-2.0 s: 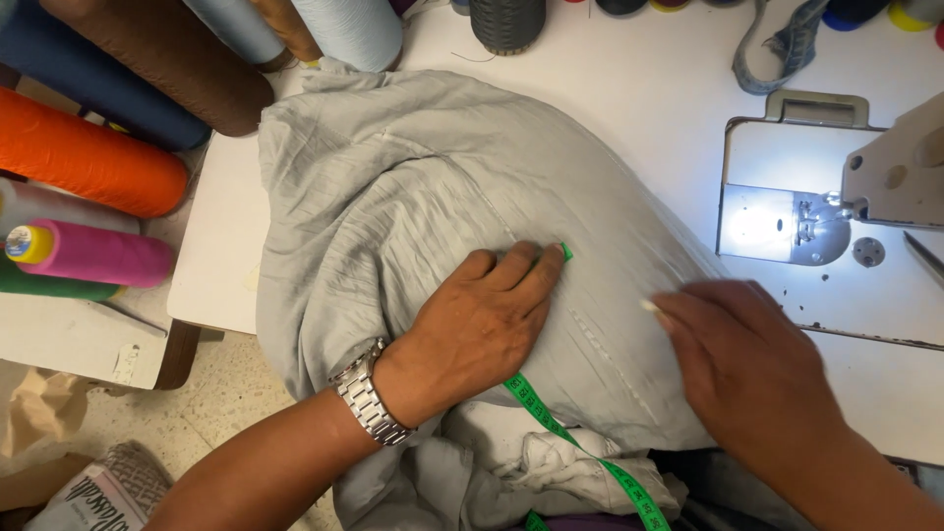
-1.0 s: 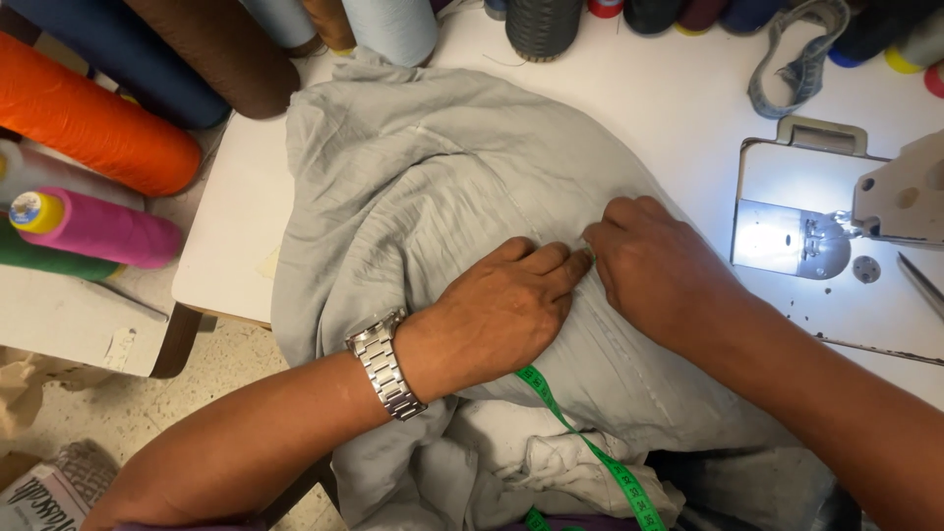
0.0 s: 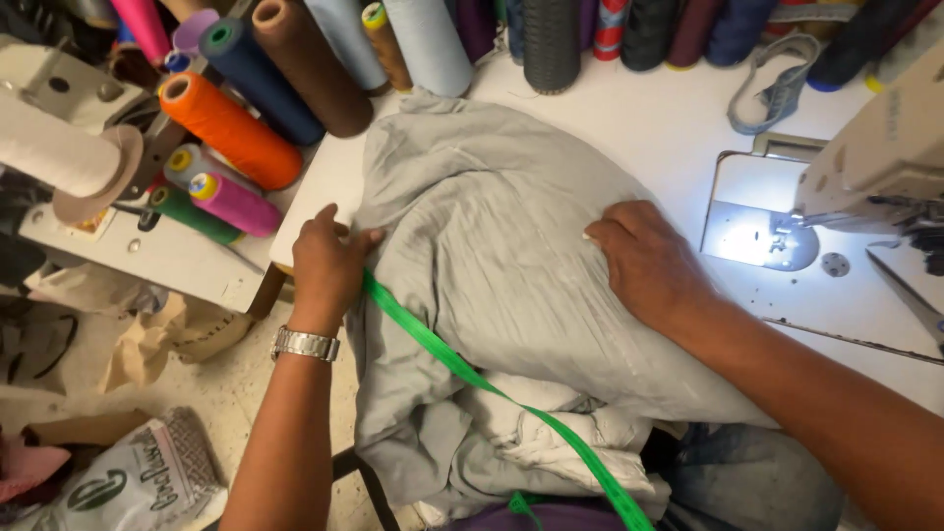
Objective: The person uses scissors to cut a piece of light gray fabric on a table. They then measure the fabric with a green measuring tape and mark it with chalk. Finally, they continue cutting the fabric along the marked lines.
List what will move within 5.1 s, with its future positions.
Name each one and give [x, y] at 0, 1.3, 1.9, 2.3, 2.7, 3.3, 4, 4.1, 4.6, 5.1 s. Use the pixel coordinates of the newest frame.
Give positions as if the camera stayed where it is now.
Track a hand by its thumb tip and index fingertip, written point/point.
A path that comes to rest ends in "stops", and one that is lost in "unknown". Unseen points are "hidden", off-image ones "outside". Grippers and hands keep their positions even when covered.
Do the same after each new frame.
light gray fabric garment: [494, 273] [530, 285] [526, 266] stops
green measuring tape: [494, 391] [611, 454] [614, 501] [561, 493] [561, 379] [564, 362] [551, 367] [550, 367] [551, 377] [557, 386]
small white tailor's chalk: [587, 236] [623, 266] [619, 264] [616, 261] [616, 261] [616, 260] hidden hidden hidden [599, 254]
left hand: [382, 231]/[343, 211] [535, 364]/[535, 355] [533, 415]/[511, 425] [478, 407]/[467, 375] [530, 269]/[553, 252] [524, 275]/[525, 275] [511, 273]/[509, 276] [511, 272]/[510, 274] [543, 282]/[556, 278] [554, 276]/[564, 272]
right hand: [597, 235]/[595, 238] [635, 261]/[625, 251] [628, 264]/[622, 255] [632, 267]/[621, 258] [631, 267]/[621, 252] [628, 259]/[627, 261] [585, 277]/[580, 279] [577, 285]/[574, 286] [576, 291]/[570, 291] [607, 255]/[603, 259]

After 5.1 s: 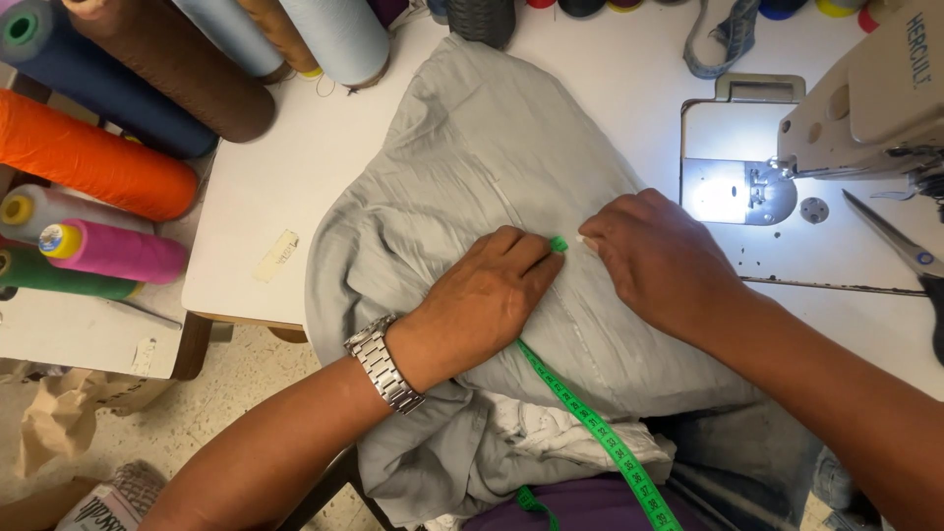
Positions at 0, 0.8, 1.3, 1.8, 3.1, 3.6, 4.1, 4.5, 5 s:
light gray fabric garment: [487, 229] [487, 229] [487, 229] [487, 229] [534, 295] [528, 319] [528, 319] [528, 319] [530, 299]
green measuring tape: [572, 404] [561, 402] [561, 403] [569, 407] [549, 417] [571, 406] [565, 401] stops
small white tailor's chalk: [581, 237] hidden hidden [566, 230] [614, 246] [614, 284] [619, 267] [623, 252] [628, 233]
left hand: [544, 277]/[551, 268] [543, 275]/[543, 272] [543, 278]/[545, 273] [540, 277]/[549, 269] [513, 248]/[545, 236] [606, 260]/[609, 214] [605, 246]/[604, 210] [618, 247]/[604, 209] [549, 208]/[566, 165]
right hand: [592, 238]/[586, 241] [574, 244]/[584, 256] [571, 243]/[582, 255] [575, 237]/[579, 248] [633, 247]/[620, 251] [623, 282]/[618, 281] [617, 279]/[610, 272] [653, 311]/[624, 307] [643, 231]/[632, 224]

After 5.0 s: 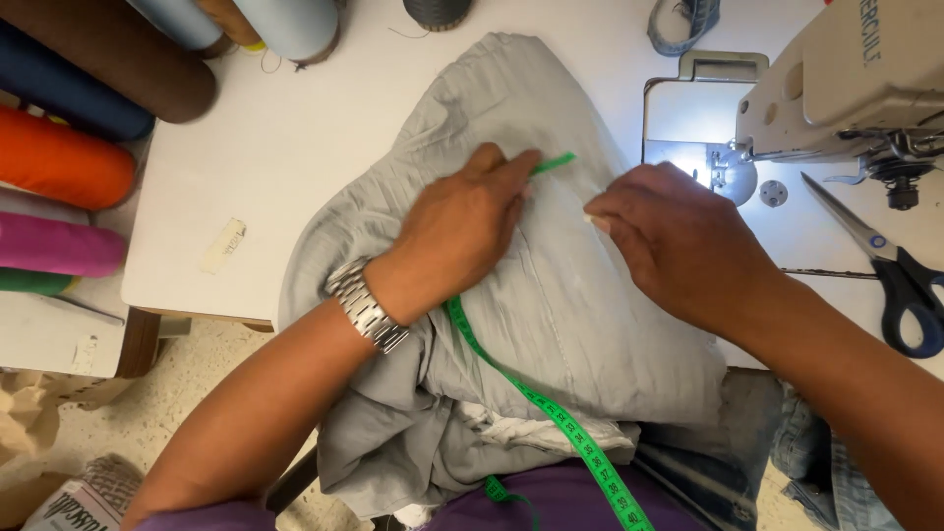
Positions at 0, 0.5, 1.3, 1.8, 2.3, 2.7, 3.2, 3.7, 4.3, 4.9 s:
light gray fabric garment: [494, 288] [496, 261] [502, 277] stops
green measuring tape: [524, 389] [523, 328] [493, 309] [495, 302] [496, 308] [514, 318] stops
small white tailor's chalk: [588, 218] [530, 134] hidden hidden hidden [509, 126] hidden hidden hidden hidden
left hand: [507, 194]/[524, 147] [481, 171]/[499, 129] [488, 178]/[485, 133] [477, 165]/[480, 162] [491, 171]/[494, 170] [494, 169]/[503, 160] [471, 182]/[509, 157] [471, 185]/[511, 153] [473, 184]/[511, 157] [474, 183]/[514, 149]
right hand: [603, 217]/[593, 209] [542, 156]/[531, 146] [524, 184]/[507, 184] [526, 180]/[510, 184] [531, 179]/[513, 176] [533, 130]/[521, 127] [510, 119]/[511, 117] [526, 134]/[529, 138] [524, 117]/[525, 123] [519, 121]/[517, 136]

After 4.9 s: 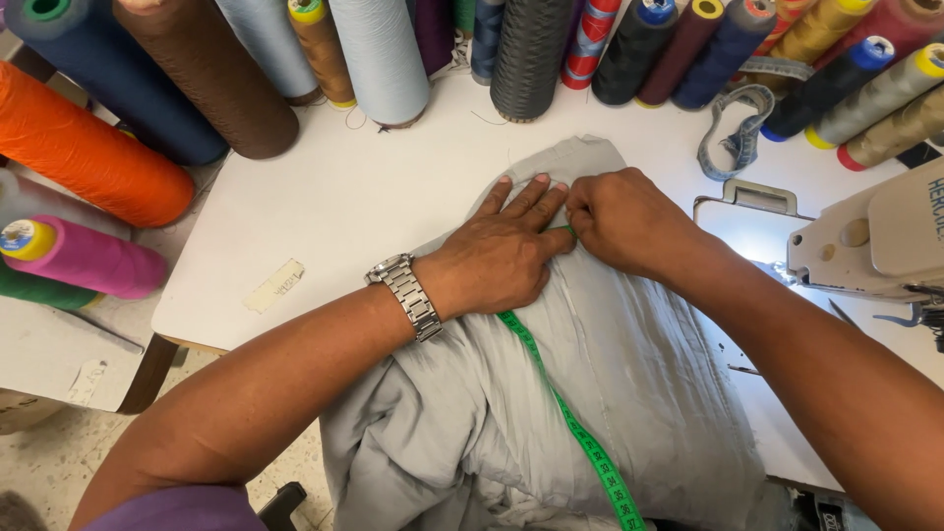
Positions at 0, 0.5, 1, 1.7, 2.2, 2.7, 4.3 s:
light gray fabric garment: [524, 354] [524, 354] [543, 356] [536, 365] [510, 333] [500, 314] [507, 327]
green measuring tape: [558, 398] [559, 400] [593, 452] outside stops
small white tailor's chalk: hidden hidden [742, 371] outside stops
black-handled scissors: [844, 316] [844, 316] [844, 316] [844, 316] [844, 316] [844, 316] [912, 439]
left hand: [540, 262]/[576, 237] [541, 264]/[573, 240] [496, 278]/[569, 244] [609, 412]/[572, 325] [543, 238]/[519, 226] [684, 509]/[671, 462] [717, 525]/[718, 521]
right hand: [585, 214]/[578, 225] [589, 207]/[581, 222] [784, 389]/[772, 370] [924, 387]/outside [705, 454]/[700, 430] [709, 402]/[692, 387] outside/[927, 477]

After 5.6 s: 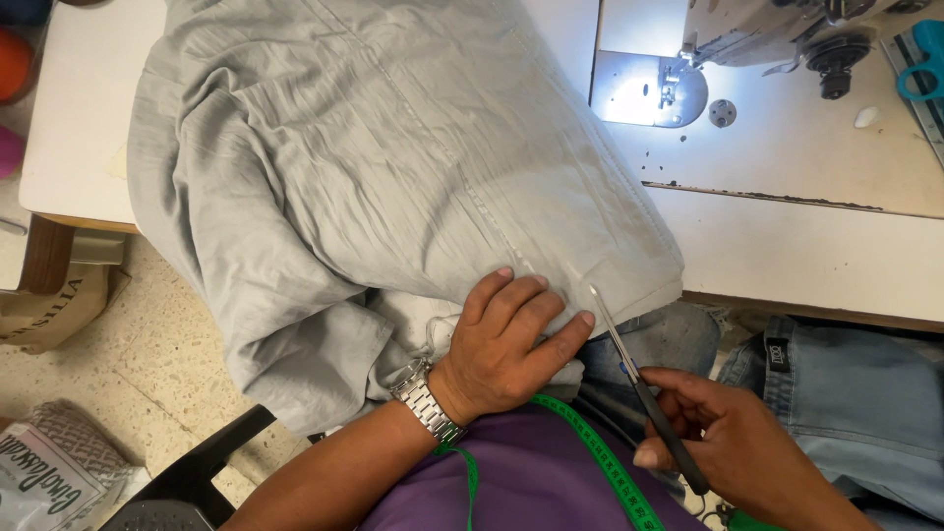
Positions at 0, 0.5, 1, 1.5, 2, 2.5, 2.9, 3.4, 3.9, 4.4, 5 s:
black-handled scissors: [634, 375] [632, 376] [637, 382] [640, 376] [644, 370] [637, 354] [628, 340] [622, 335] [619, 328] [609, 314] [586, 285]
left hand: [566, 316]/[585, 323] [574, 318]/[586, 323] [580, 320]/[587, 323] [578, 328]/[589, 328] [578, 332]/[588, 334] [581, 340]/[587, 342] [580, 348]/[585, 348] [575, 353]/[581, 358] [572, 366]/[582, 368] [573, 374]/[581, 373] [570, 389]/[578, 389]
right hand: [637, 449]/[641, 373] [631, 451]/[632, 371] [633, 452]/[635, 376] [636, 446]/[638, 375] [637, 435]/[641, 372] [639, 423]/[640, 365] [631, 412]/[630, 353] [624, 408]/[621, 349] [620, 398]/[611, 356] [605, 386]/[603, 352] [585, 363]/[591, 317]

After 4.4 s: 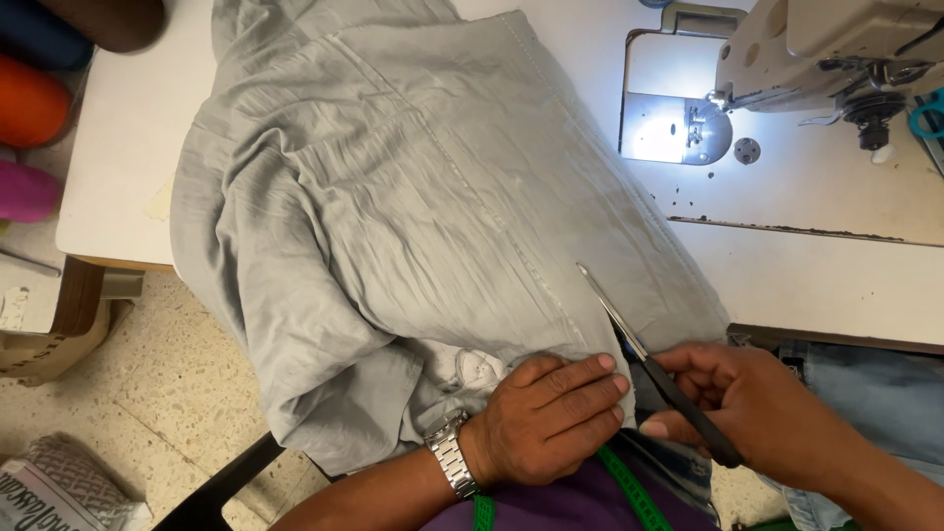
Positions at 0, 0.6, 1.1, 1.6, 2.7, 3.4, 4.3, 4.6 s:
light gray fabric garment: [440, 229] [438, 220] [436, 224] [431, 228] [428, 238] stops
black-handled scissors: [643, 354] [618, 326] [610, 319] [607, 314] [606, 312] [588, 300] [580, 278] [563, 256]
left hand: [614, 417]/[621, 415] [613, 434]/[618, 431] [618, 441]/[617, 444] [609, 453]/[612, 449] [602, 493]/[609, 488] [598, 506]/[608, 494] [593, 519]/[616, 499] [589, 518]/[619, 502]
right hand: [637, 421]/[631, 386] [617, 399]/[617, 350] [608, 387]/[610, 344] [611, 383]/[610, 352] [604, 382]/[610, 347] [590, 373]/[597, 343] [578, 343]/[588, 323] [559, 326]/[572, 297]

